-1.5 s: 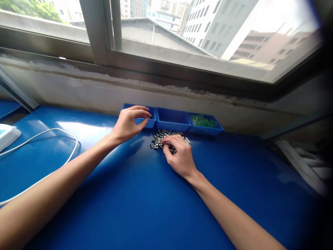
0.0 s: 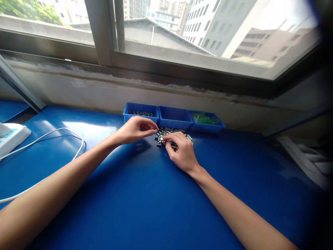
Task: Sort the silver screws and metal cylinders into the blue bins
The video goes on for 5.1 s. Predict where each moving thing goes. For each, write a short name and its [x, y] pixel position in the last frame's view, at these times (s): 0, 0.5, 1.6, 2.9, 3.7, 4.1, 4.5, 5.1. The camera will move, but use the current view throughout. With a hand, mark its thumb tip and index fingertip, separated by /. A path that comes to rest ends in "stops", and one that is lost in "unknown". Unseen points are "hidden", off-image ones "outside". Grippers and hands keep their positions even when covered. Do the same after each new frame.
small silver screw: hidden hidden hidden hidden [155, 139] [157, 133] [143, 112] hidden
left hand: [157, 130]/[157, 130] [154, 126]/[156, 125] [148, 137]/[151, 138] [155, 126]/[158, 124] [154, 137]/[157, 138] [160, 133]/[158, 130] [147, 109]/[143, 112] [156, 127]/[159, 125]

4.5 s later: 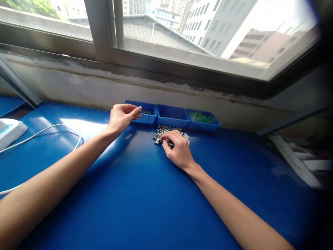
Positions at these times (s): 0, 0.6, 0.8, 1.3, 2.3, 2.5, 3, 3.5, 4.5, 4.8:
small silver screw: hidden hidden hidden hidden [156, 128] [151, 113] hidden hidden hidden hidden
small silver screw: hidden hidden hidden hidden hidden hidden hidden hidden [154, 118] [142, 108]
left hand: [145, 106]/[141, 110] [154, 124]/[157, 122] [152, 133]/[162, 130] [152, 134]/[158, 131] [159, 132]/[156, 126] [154, 116]/[152, 112] [153, 123]/[159, 119] [154, 132]/[162, 130] [155, 117]/[152, 118] [143, 106]/[142, 101]

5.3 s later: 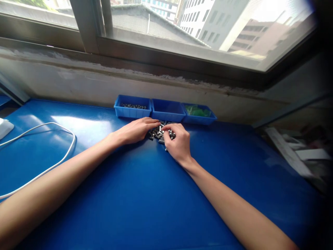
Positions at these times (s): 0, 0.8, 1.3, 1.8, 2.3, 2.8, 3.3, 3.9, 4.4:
small silver screw: hidden hidden hidden hidden hidden hidden hidden [149, 127] [148, 113]
left hand: [145, 128]/[162, 125] [150, 126]/[152, 127] [152, 128]/[155, 123] [155, 121]/[153, 122] [134, 99]/[134, 97] [147, 127]/[159, 123] [147, 129]/[152, 128] [147, 127]/[152, 127] [152, 110]/[148, 118]

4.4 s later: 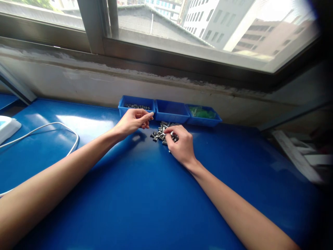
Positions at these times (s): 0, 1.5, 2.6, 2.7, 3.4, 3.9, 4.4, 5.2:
small silver screw: hidden hidden hidden hidden hidden [154, 136] [156, 123] hidden
left hand: [156, 111]/[151, 119] [150, 131]/[152, 133] [143, 101]/[143, 99] [138, 100]/[139, 95] [151, 139]/[159, 138] [152, 137]/[155, 138] [160, 124]/[153, 127] [151, 113]/[152, 111]

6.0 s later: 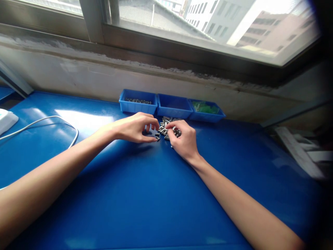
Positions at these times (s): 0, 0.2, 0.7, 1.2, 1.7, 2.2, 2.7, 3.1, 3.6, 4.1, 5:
small silver screw: hidden hidden hidden [154, 128] [160, 120] hidden hidden hidden hidden hidden hidden
left hand: [155, 140]/[158, 134] [156, 142]/[160, 136] [153, 134]/[157, 135] [155, 129]/[157, 129] [163, 122]/[160, 122] [142, 93]/[141, 89] [159, 143]/[160, 137] [161, 141]/[163, 134] [158, 134]/[161, 130] [160, 126]/[159, 122] [159, 126]/[158, 125]
right hand: [171, 129]/[167, 130] [171, 129]/[167, 130] [171, 129]/[166, 130] [171, 129]/[166, 130] [170, 129]/[166, 130] [171, 129]/[166, 130] [172, 128]/[167, 130] [172, 128]/[167, 130] [175, 127]/[170, 127] [177, 125]/[171, 125] [155, 99]/[153, 97]

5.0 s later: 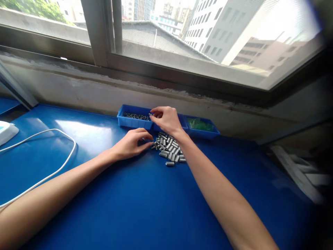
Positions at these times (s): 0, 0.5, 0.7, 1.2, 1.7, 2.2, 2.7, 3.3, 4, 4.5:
small silver screw: hidden hidden hidden [151, 137] [151, 135] [143, 116] hidden hidden hidden hidden
left hand: [153, 143]/[153, 141] [151, 145]/[156, 144] [151, 146]/[156, 139] [151, 138]/[141, 128] [150, 133]/[141, 126] [142, 129]/[143, 125] [150, 138]/[154, 135] [154, 144]/[157, 140] [153, 143]/[160, 133] [152, 141]/[155, 142]
right hand: [151, 116]/[150, 114] [163, 139]/[162, 140] [162, 140]/[160, 141] [152, 142]/[150, 138] [152, 138]/[152, 135] [146, 116]/[143, 114] [168, 129]/[165, 128] [167, 140]/[158, 139] [169, 137]/[161, 137] [163, 151]/[159, 149]

